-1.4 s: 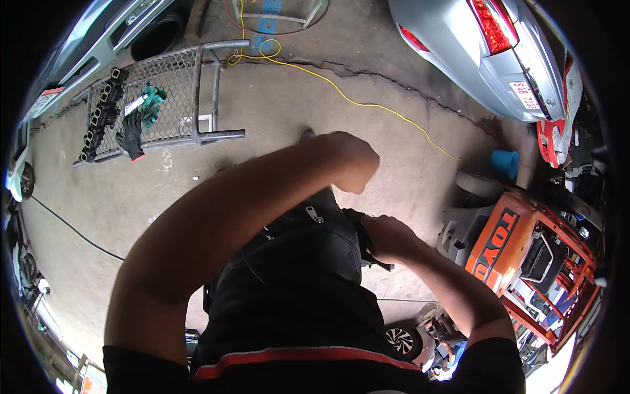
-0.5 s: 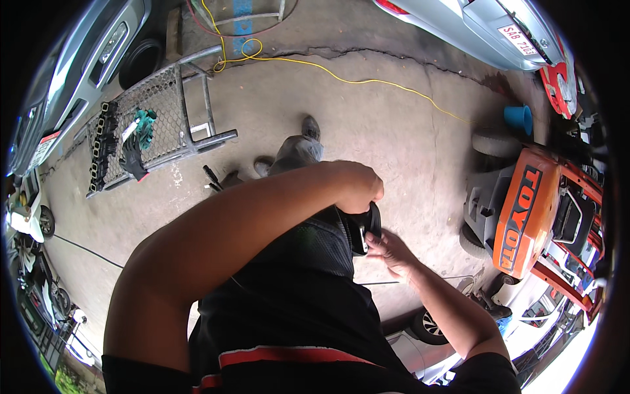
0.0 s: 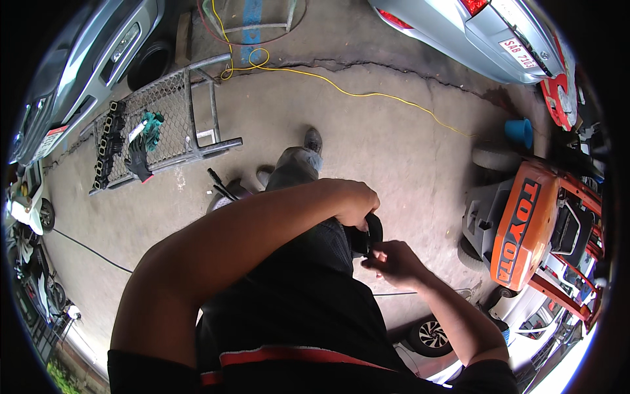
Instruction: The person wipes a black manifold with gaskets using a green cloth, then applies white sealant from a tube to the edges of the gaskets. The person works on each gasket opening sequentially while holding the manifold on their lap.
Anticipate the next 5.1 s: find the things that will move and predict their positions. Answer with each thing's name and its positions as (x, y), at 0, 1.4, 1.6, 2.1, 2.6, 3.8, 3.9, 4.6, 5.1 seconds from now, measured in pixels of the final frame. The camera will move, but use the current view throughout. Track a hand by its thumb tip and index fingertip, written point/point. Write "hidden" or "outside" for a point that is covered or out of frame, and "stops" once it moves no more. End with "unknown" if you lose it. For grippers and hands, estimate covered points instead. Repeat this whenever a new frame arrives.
left hand: (363, 232)/(367, 212) (340, 237)/(372, 209) (338, 237)/(370, 214) (350, 232)/(371, 212) (354, 232)/(362, 224) (361, 260)/(364, 251) (362, 260)/(364, 250) (359, 214)/(350, 205) (356, 181)/(341, 161)
right hand: (364, 265)/(374, 267) (362, 257)/(357, 235) (369, 258)/(368, 252) (377, 248)/(380, 241) (362, 276)/(368, 275) (365, 274)/(376, 257) (362, 260)/(373, 243) (345, 225)/(361, 221) (349, 232)/(366, 233)

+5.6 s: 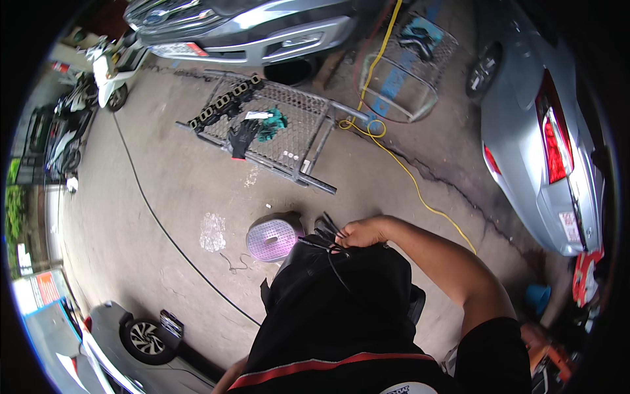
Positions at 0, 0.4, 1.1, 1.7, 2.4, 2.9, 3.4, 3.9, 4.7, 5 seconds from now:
black intake manifold with tan gaskets: (227, 102) (227, 102) (227, 102) (227, 102) (227, 102) (216, 101) (193, 200) (210, 204) stops
white sealant tube: (258, 115) (258, 115) (258, 115) (258, 115) (258, 116) (259, 116) (259, 116) (259, 116) (264, 107) (223, 187)
small tube cap: hidden hidden hidden (270, 116) (270, 116) (270, 116) (270, 116) (270, 116) (250, 155) (241, 175)
left hand: (285, 347)/(283, 349) (300, 352)/(303, 353) (286, 257)/(278, 256) (237, 215)/(233, 215) (189, 194)/(185, 186) (197, 132)/(182, 121) (185, 233)/(167, 231) (203, 232)/(185, 229) (182, 238)/(166, 235) (223, 223)/(207, 210)
right hand: (335, 246)/(342, 250) (363, 266)/(366, 266) (398, 324)/(394, 317) (348, 185)/(352, 177) (261, 115)/(265, 108) (253, 61)/(261, 61) (219, 167)/(218, 156) (232, 179)/(236, 164) (274, 110)/(277, 102) (233, 186)/(229, 175)

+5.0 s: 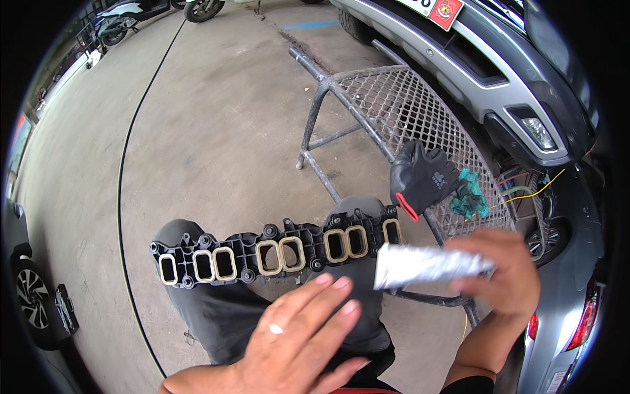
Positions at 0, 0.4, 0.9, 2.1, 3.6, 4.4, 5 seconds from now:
white sealant tube: (431, 266) (299, 331) (295, 330) (289, 335) (307, 264) (302, 247) (301, 249)
small tube cap: (489, 266) (322, 328) hidden (499, 187) hidden hidden hidden
green cloth: (470, 195) (470, 195) (470, 195) (470, 195) (450, 233) (447, 230) (435, 229)
left hand: (352, 362)/(337, 307) (301, 334)/(297, 315) (294, 334)/(290, 318) (319, 340)/(292, 330) (363, 262)/(370, 233) (372, 259)/(379, 224) (370, 263)/(378, 225)
right hand: (453, 280)/(456, 244) (308, 338)/(333, 330) (371, 262)/(369, 251) (497, 188)/(498, 191) (404, 223)/(408, 214) (399, 235)/(397, 225) (413, 233)/(411, 227)

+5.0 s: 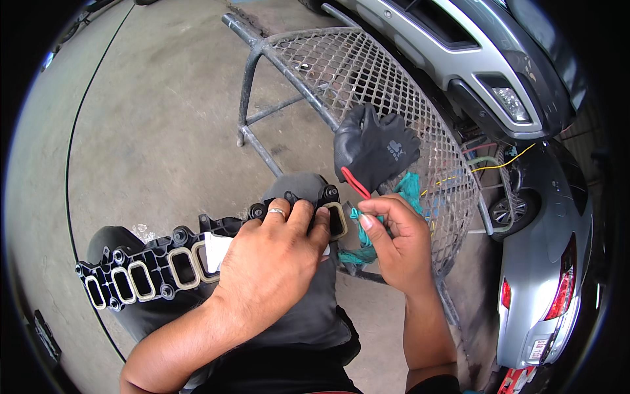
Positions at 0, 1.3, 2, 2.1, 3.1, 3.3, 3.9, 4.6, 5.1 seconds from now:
black intake manifold with tan gaskets: (201, 259) (221, 274) (221, 274) (221, 274) (191, 262) (195, 262) stops
white sealant tube: (226, 251) (407, 199) (405, 206) (411, 223) (215, 235) (214, 226) stops
green cloth: (394, 212) (426, 210) (428, 211) (433, 211) (362, 236) stops
left hand: (314, 258)/(319, 212) (433, 221)/(417, 215) (428, 224)/(425, 215) (426, 234)/(426, 225) (310, 252)/(312, 205) (312, 252)/(316, 212) (310, 252)/(319, 213) (307, 250)/(317, 212) (305, 238)/(310, 215)
right hand: (365, 219)/(362, 212) (455, 203)/(453, 177) (441, 212)/(453, 200) (445, 209)/(456, 200) (349, 217)/(349, 219) (346, 220)/(347, 222) (346, 213)/(349, 217) (347, 213)/(347, 221) (345, 214)/(348, 223)

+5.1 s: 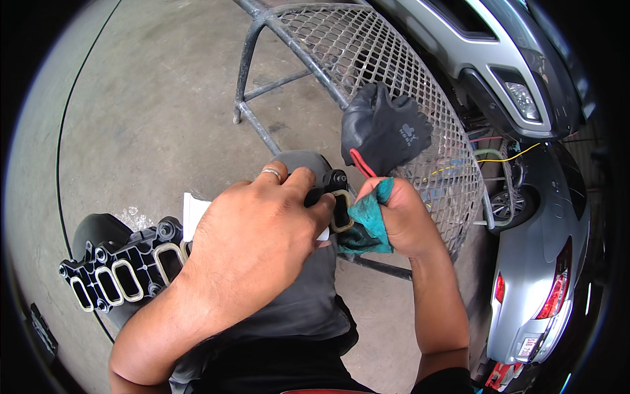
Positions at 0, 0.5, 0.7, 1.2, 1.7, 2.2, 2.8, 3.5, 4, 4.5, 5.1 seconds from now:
green cloth: (367, 220) (372, 225) (369, 212) (367, 218) (365, 215) (364, 228) (365, 229) (366, 235) (373, 247) (366, 243) (363, 243)
left hand: (310, 229)/(315, 203) (310, 244)/(322, 201) (310, 244)/(321, 202) (310, 226)/(314, 202) (309, 242)/(322, 201) (307, 241)/(318, 200) (308, 241)/(317, 201) (309, 241)/(320, 201) stops
right hand: (352, 201)/(356, 212) (363, 204)/(363, 212) (355, 194)/(355, 201) (357, 206)/(355, 213) (359, 207)/(358, 211) (358, 212)/(358, 215) (361, 210)/(358, 213) (363, 221)/(360, 224) (370, 227)/(370, 230) (363, 222)/(361, 229) (361, 226)/(360, 233)

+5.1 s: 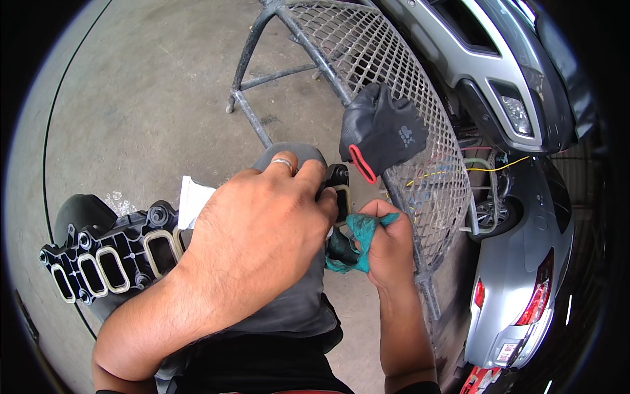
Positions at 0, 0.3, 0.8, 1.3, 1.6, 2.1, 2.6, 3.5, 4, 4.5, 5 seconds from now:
black intake manifold with tan gaskets: (177, 249) (176, 249) (177, 249) (179, 249) (178, 249) (176, 249) (177, 248) (183, 237) stops
white sealant tube: (197, 202) (196, 202) (197, 202) (198, 203) (197, 202) (196, 201) (197, 201) (490, 363) (467, 351) (445, 339) (247, 326)
green cloth: (356, 239) (363, 250) (360, 246) (357, 244) (356, 244) (361, 251) (350, 246) (366, 233) (478, 196) (445, 171) (445, 171)
left hand: (310, 236)/(321, 194) (309, 235)/(320, 193) (308, 236)/(321, 194) (306, 236)/(319, 194) (307, 236)/(320, 194) (307, 235)/(320, 193) (306, 236)/(319, 194) outside/(446, 376) outside/(446, 382) (421, 379)/(414, 357) (276, 346)/(259, 333)
right hand: (355, 222)/(354, 229) (360, 229)/(361, 239) (357, 222)/(360, 238) (353, 221)/(358, 238) (353, 221)/(358, 238) (354, 226)/(357, 246) (344, 227)/(345, 242) (439, 212)/(434, 229) (515, 218)/(518, 210) unknown

